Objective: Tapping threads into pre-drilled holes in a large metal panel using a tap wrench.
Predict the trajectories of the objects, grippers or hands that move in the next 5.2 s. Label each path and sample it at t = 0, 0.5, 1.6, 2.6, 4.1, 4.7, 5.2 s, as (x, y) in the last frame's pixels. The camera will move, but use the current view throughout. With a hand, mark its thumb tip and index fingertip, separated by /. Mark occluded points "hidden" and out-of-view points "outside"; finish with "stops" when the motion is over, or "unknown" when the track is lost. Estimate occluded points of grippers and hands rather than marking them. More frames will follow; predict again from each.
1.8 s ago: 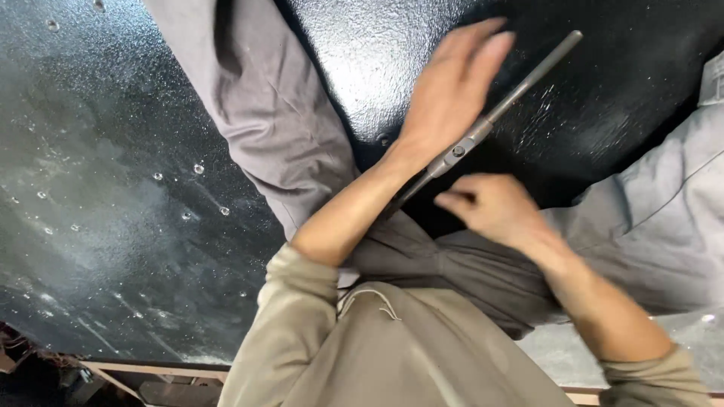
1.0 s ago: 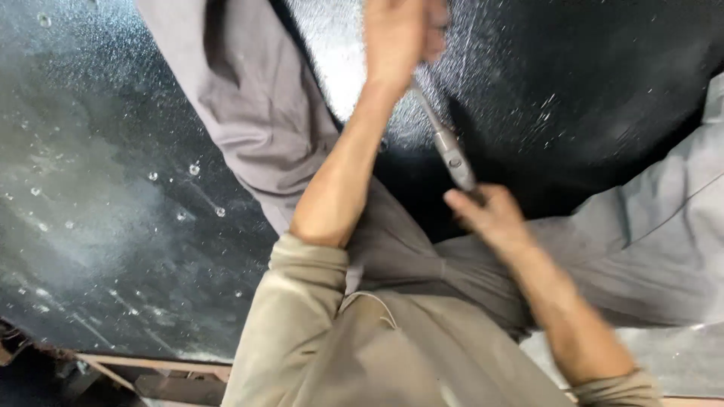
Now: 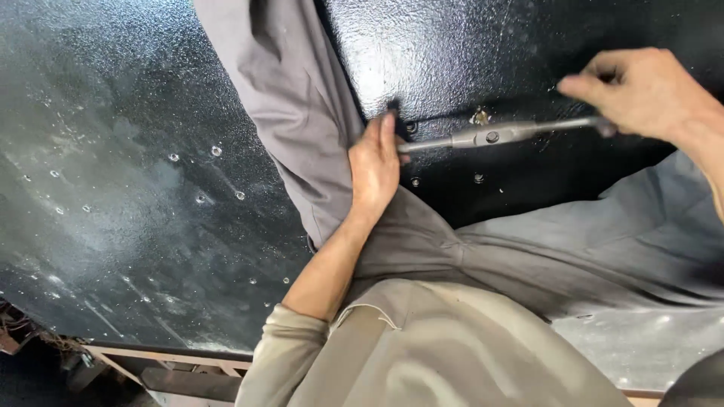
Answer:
left hand: (388, 120)/(393, 117) (548, 216)/(522, 204) (507, 223)/(485, 196) (453, 174)/(445, 152) (425, 157)/(423, 137) (432, 158)/(421, 135) (443, 151)/(441, 123)

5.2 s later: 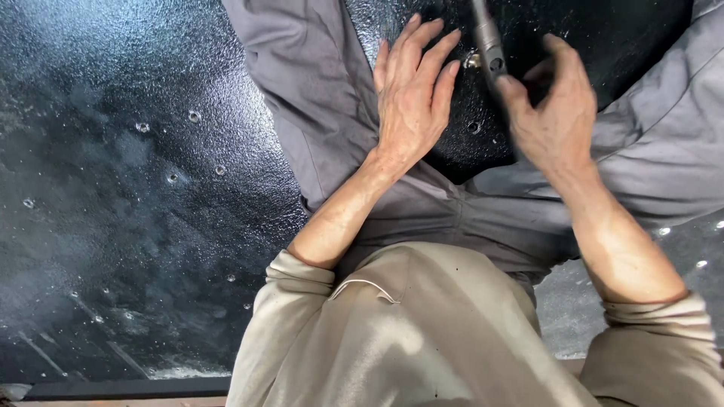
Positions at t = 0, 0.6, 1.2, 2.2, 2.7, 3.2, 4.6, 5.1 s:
steel tap wrench with gold tap: (496, 66) (490, 65) (509, 71) (506, 52) (502, 63) (516, 61) (499, 58) (500, 41)
left hand: (451, 66)/(449, 34) (471, 153)/(466, 133) (462, 77)/(495, 21) (395, 32)/(392, 11) (477, 111)/(475, 100) (469, 113)/(461, 115) (437, 61)/(413, 44) (462, 48)/(460, 4)
right hand: (504, 89)/(533, 41) (473, 86)/(523, 42) (476, 111)/(498, 81) (485, 81)/(488, 82) (480, 75)/(522, 20) (511, 75)/(484, 49) (523, 87)/(543, 83) (485, 56)/(497, 48)

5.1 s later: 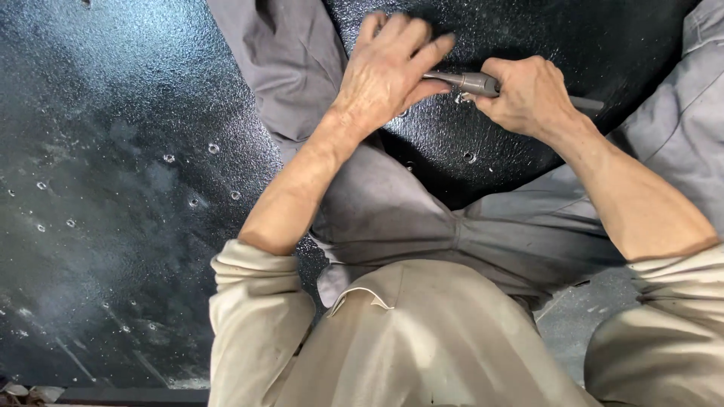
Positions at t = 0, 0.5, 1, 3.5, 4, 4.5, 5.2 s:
steel tap wrench with gold tap: (484, 85) (546, 69) (604, 108) (409, 92) (408, 107) (400, 95) (432, 104)
left hand: (446, 94)/(440, 57) (425, 106)/(405, 74) (479, 97)/(477, 86) unknown
right hand: (474, 95)/(486, 87) (524, 72)/(543, 74) (565, 100)/(572, 106) (396, 102)/(412, 93) (410, 119)/(403, 103) (389, 102)/(402, 100) (391, 124)/(388, 73)

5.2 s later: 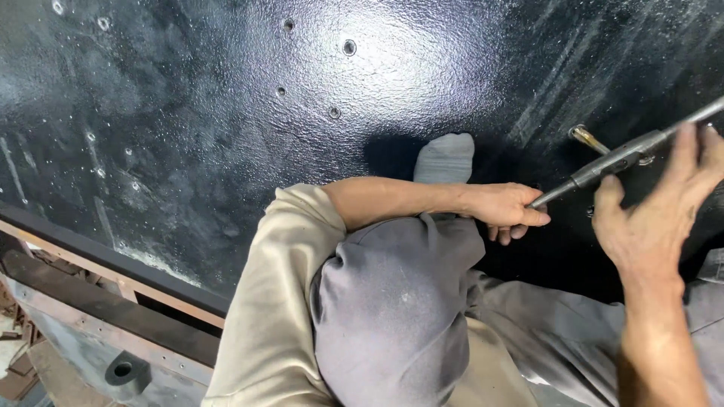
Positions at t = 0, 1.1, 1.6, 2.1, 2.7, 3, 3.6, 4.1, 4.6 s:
steel tap wrench with gold tap: (620, 159) (622, 140) (599, 147) (590, 157) (606, 141) (615, 137) (604, 155) (598, 162) (603, 146)
left hand: (547, 220)/(538, 224) (560, 217)/(562, 212) (544, 206)/(547, 213) (522, 171)/(522, 176) (532, 63)/(536, 85) (548, 193)/(549, 185) (554, 212)/(543, 219) (527, 180)/(515, 191) (560, 101)/(544, 128)
right hand: (614, 171)/(673, 128) (579, 122)/(582, 126) (601, 160)/(586, 118) (589, 158)/(583, 145) (582, 145)/(598, 145) (587, 135)/(597, 134) (628, 152)/(670, 100) (597, 159)/(602, 155) (569, 141)/(594, 133)

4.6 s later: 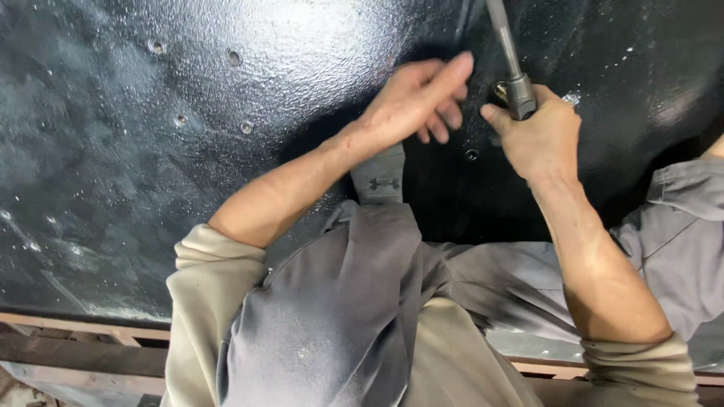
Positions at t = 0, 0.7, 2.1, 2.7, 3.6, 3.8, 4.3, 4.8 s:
steel tap wrench with gold tap: (523, 104) (493, 117) (529, 110) (528, 111) (519, 112) (520, 104) (530, 118) (522, 111)
left hand: (463, 73)/(460, 98) (441, 187)/(435, 191) outside/(496, 11) outside/(480, 28) (563, 21)/(560, 26) (579, 35)/(585, 29) (524, 7)/(526, 19) outside/(401, 4)
right hand: (489, 106)/(512, 91) (520, 117)/(619, 41) (502, 135)/(513, 106) (506, 135)/(513, 109) (482, 126)/(499, 105) (482, 112)/(506, 105) (540, 127)/(516, 104) (491, 106)/(516, 82)

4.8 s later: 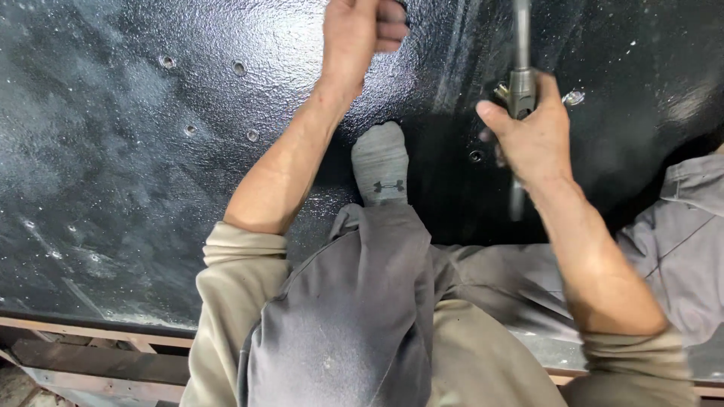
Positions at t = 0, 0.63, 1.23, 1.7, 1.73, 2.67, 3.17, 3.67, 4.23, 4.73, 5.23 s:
left hand: outside/(396, 4) (478, 168)/(484, 172) (419, 82)/(427, 76) unknown
right hand: (489, 99)/(514, 75) (543, 106)/(518, 73) (508, 122)/(516, 98) (476, 103)/(498, 93) (480, 106)/(501, 94) (500, 193)/(531, 167) (560, 60)/(581, 30) (499, 225)/(498, 214) (535, 159)/(566, 142) (572, 83)/(586, 48) (481, 209)/(492, 197)

